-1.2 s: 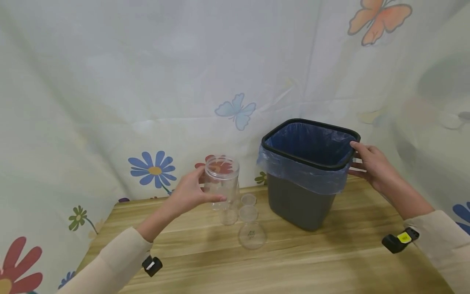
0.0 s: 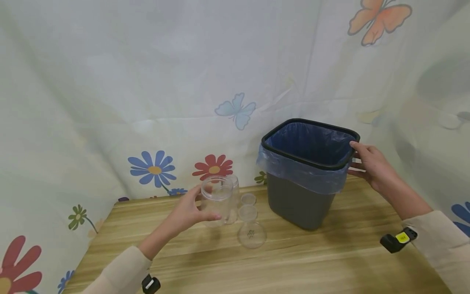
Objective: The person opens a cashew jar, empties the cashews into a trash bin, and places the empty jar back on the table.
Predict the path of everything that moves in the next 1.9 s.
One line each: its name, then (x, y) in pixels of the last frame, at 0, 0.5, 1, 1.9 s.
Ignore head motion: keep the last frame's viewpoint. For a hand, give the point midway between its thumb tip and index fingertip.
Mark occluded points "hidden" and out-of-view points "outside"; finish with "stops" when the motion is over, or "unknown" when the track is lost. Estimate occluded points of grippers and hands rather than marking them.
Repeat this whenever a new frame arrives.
large clear plastic jar: (217, 202) (219, 214) (224, 224) (224, 224)
left hand: (213, 199) (214, 213) (219, 222) (220, 223)

